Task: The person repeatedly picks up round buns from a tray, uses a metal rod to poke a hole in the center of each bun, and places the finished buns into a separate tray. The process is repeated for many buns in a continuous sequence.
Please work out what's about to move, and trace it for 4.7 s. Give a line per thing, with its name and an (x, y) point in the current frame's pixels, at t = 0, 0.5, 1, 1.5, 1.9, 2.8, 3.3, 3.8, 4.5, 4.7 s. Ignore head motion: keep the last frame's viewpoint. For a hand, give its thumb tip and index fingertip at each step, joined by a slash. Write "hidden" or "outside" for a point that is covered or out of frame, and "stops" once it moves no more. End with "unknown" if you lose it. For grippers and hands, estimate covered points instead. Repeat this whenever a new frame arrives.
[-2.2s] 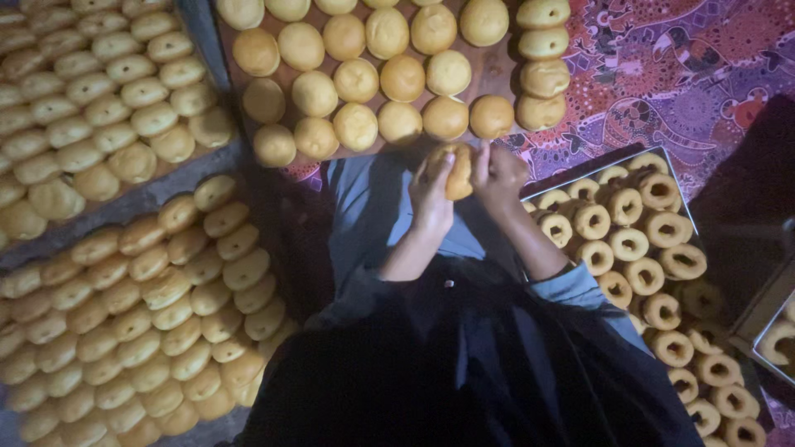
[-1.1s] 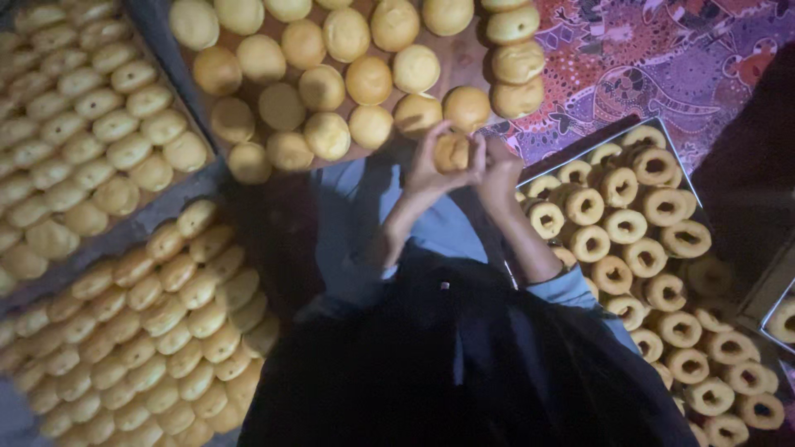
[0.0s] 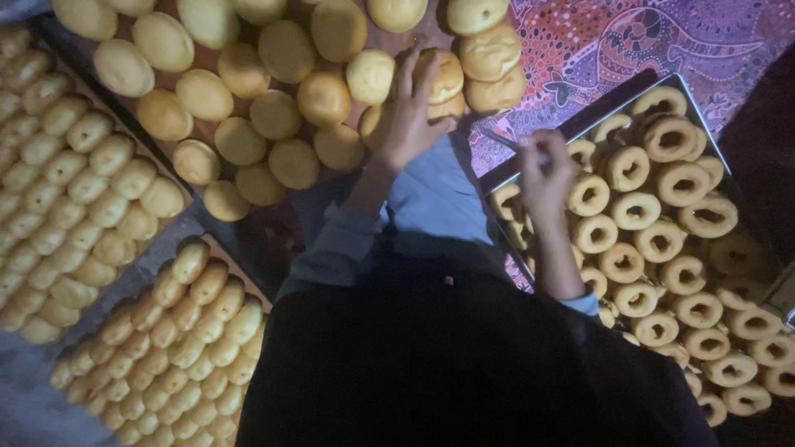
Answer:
thin metal rod: (499, 138) (459, 104) (459, 105) (469, 103) (501, 165) (416, 212) (398, 248) (432, 221) (431, 201) (445, 196)
yellow round bun: (396, 9) (396, 9) (396, 9) (396, 9) outside (368, 211) (352, 276) (398, 253) (407, 235) (427, 213)
left hand: (453, 123)/(438, 55) (447, 111)/(439, 61) (442, 109)/(436, 61) (441, 109)/(435, 64) outside (353, 184)/(351, 155) (359, 232)/(359, 210) (396, 214)/(398, 194) (397, 196)/(407, 182) (408, 189)/(408, 175)
right hand: (525, 139)/(527, 142) (466, 118)/(470, 108) (466, 112)/(471, 102) (483, 118)/(489, 110) (525, 170)/(524, 168) (444, 214)/(447, 213) (402, 233)/(413, 240) (438, 211)/(444, 217) (417, 196)/(429, 204) (432, 182)/(441, 186)

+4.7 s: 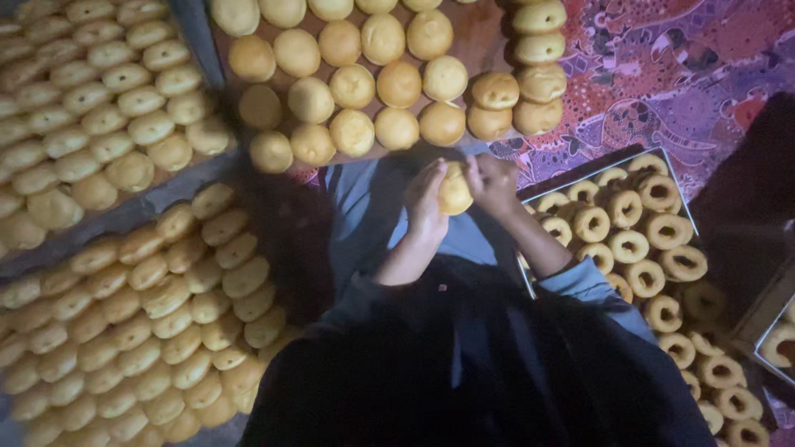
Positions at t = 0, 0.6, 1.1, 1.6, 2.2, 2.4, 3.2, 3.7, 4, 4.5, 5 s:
thin metal rod: (472, 176) (551, 152) (562, 175) (551, 169) (457, 165) (457, 172) (456, 191) (487, 151) (506, 126) (556, 135) (552, 154)
yellow round bun: (453, 189) (482, 72) (487, 59) stops
yellow round bun: outside outside outside outside (414, 152) (416, 183) (426, 200) (454, 175) (487, 117) (487, 19) (488, 29)
left hand: (438, 171)/(439, 162) (472, 102)/(491, 58) (468, 72)/(488, 43) (471, 10)/outside (403, 147)/(412, 127) (425, 169)/(430, 153) (431, 174)/(438, 167) (457, 156)/(456, 144) (483, 157)/(491, 99) (461, 47)/(487, 9) (454, 22)/outside
right hand: (466, 161)/(469, 168) (586, 140)/(574, 154) (596, 164)/(584, 173) (583, 158)/(571, 172) (485, 160)/(486, 165) (447, 173)/(454, 180) (457, 176)/(457, 186) (480, 152)/(479, 162) (523, 115)/(519, 126) (590, 123)/(576, 138) (587, 145)/(573, 157)

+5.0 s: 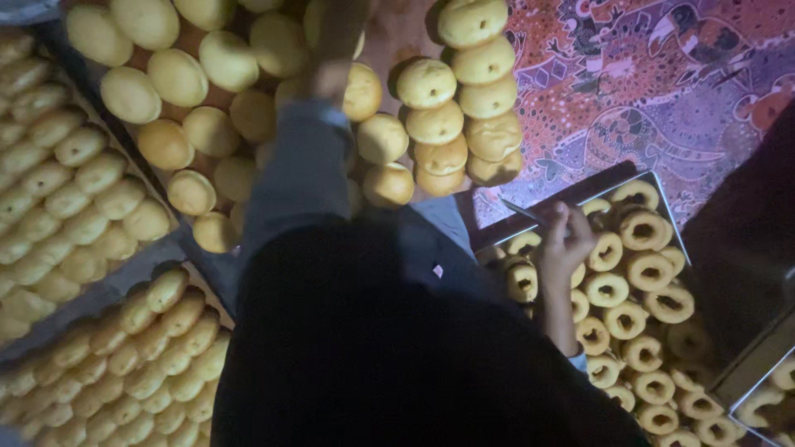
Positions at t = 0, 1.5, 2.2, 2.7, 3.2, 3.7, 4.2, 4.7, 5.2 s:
thin metal rod: (524, 212) hidden hidden (545, 216) (565, 231) (485, 264) (390, 301) (382, 316) (395, 287)
yellow round bun: hidden (379, 298) (408, 261) (426, 102) (428, 39) (428, 39) hidden hidden hidden
golden round bun: (389, 185) (389, 185) (389, 185) (389, 185) (389, 185) (408, 203) (361, 274) (366, 307) (377, 299)
left hand: (405, 53)/(412, 1) (362, 279)/(373, 264) (394, 245)/(397, 230) (417, 126)/(425, 83) (402, 78)/(395, 33) (419, 213)/(397, 190) (334, 263)/(342, 243) (359, 289)/(363, 274) (366, 279)/(375, 267)
right hand: (562, 205)/(548, 213) (383, 301)/(396, 306) (415, 247)/(423, 255) (595, 209)/(577, 218) (611, 224)/(593, 236) (514, 256)/(508, 259) (414, 300)/(418, 301) (383, 301)/(390, 304) (389, 285)/(395, 294)

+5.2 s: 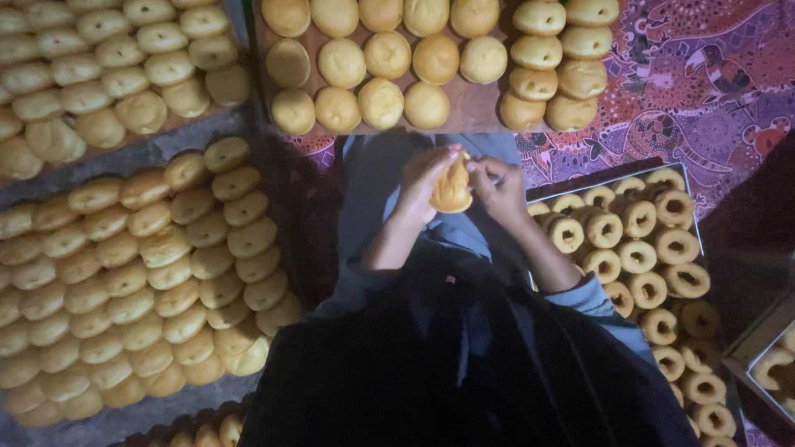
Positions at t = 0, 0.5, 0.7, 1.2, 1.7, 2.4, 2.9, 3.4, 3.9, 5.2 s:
thin metal rod: (477, 169) (531, 179) (551, 183) (601, 192) (580, 201) (540, 170) (482, 179) (494, 177) (504, 176) (568, 163)
golden round bun: (451, 184) (451, 170) (469, 169) (486, 106) (486, 104) (478, 114) stops
pale yellow round bun: (483, 60) (483, 60) (483, 60) (483, 60) (483, 60) (480, 86) (454, 163) (471, 181) (480, 184) (492, 85)
left hand: (451, 158)/(457, 152) (447, 154)/(445, 143) (481, 201)/(470, 146) (470, 123)/(500, 103) (476, 122)/(493, 90) (483, 91)/(468, 65) (454, 148)/(459, 131) (473, 158)/(478, 149) (486, 168)/(487, 158) (481, 36)/(468, 16)
right hand: (474, 164)/(473, 178) (472, 148)/(476, 160) (487, 151)/(491, 162) (641, 189)/(629, 200) (616, 195)/(608, 202) (559, 173)/(557, 175) (494, 173)/(498, 178) (495, 169)/(496, 177) (508, 166)/(506, 180) (606, 152)/(591, 175)

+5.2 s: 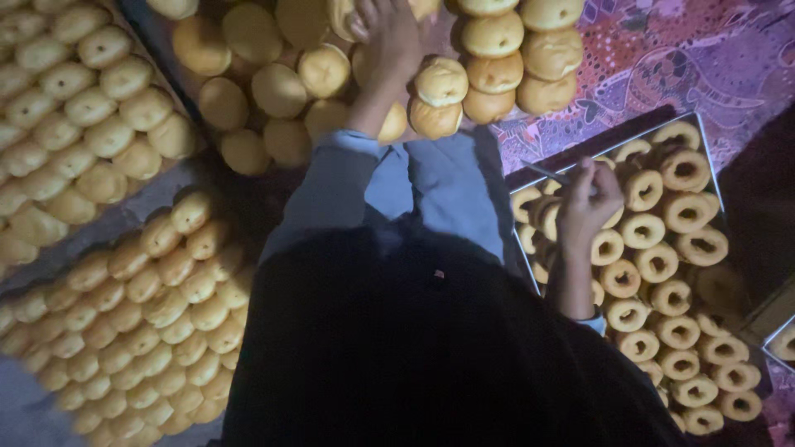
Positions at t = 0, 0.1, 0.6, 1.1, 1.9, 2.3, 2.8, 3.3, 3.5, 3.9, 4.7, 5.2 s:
thin metal rod: (545, 173) (535, 177) (444, 200) (439, 229) (465, 195) (478, 177) (574, 175) (560, 171) (529, 190) (436, 262) hidden hidden
golden round bun: (422, 7) (429, 13) (396, 190) (414, 225) (437, 223) (434, 157) (434, 64) stops
yellow round bun: hidden hidden hidden hidden hidden hidden hidden hidden (408, 23) (378, 235) (410, 272) (421, 239)
left hand: (425, 16)/outside (432, 35)/outside (360, 177)/(381, 154) (399, 202)/(408, 191) (420, 193)/(428, 179) (444, 172)/(440, 122) (427, 68)/(433, 19) unknown
right hand: (589, 158)/(575, 183) (573, 165)/(557, 171) (484, 193)/(478, 202) (448, 209)/(449, 219) (461, 190)/(466, 201) (507, 161)/(510, 171) (624, 162)/(606, 175) (610, 160)/(593, 174) (566, 173)/(554, 180) (468, 263)/(471, 264) (439, 261)/(444, 266) (446, 212)/(455, 221)

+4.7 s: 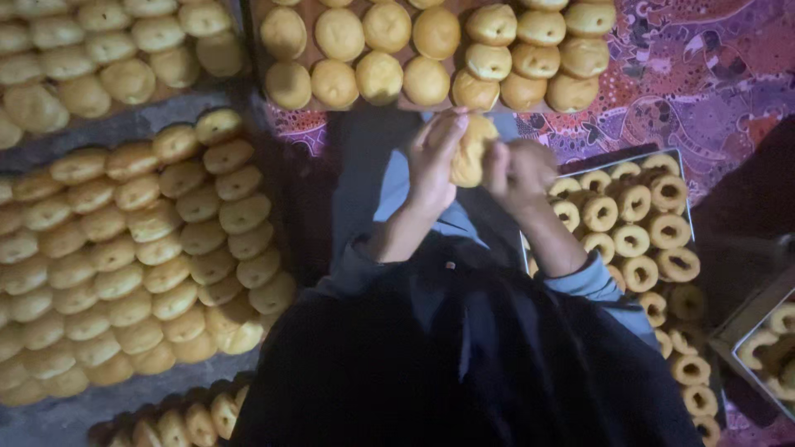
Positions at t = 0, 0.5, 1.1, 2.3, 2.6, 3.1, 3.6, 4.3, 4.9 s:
thin metal rod: hidden hidden hidden (571, 133) (552, 134) (507, 116) (493, 147) (494, 143) hidden
yellow round bun: (471, 150) (473, 143) (483, 112) outside stops
yellow round bun: hidden hidden hidden hidden outside (469, 103) (464, 133) (470, 162) (489, 94)
left hand: (465, 126)/(466, 115) (463, 114)/(469, 107) (486, 103)/(475, 80) outside outside (444, 81)/(456, 72) (467, 117)/(468, 102) (467, 129)/(474, 119) (495, 124)/(492, 65)
right hand: (503, 137)/(501, 151) (503, 119)/(503, 136) (513, 87)/(512, 103) (607, 121)/(594, 136) (581, 123)/(573, 139) (542, 112)/(534, 121) (510, 125)/(503, 140) (488, 132)/(487, 148) (527, 74)/(526, 94)

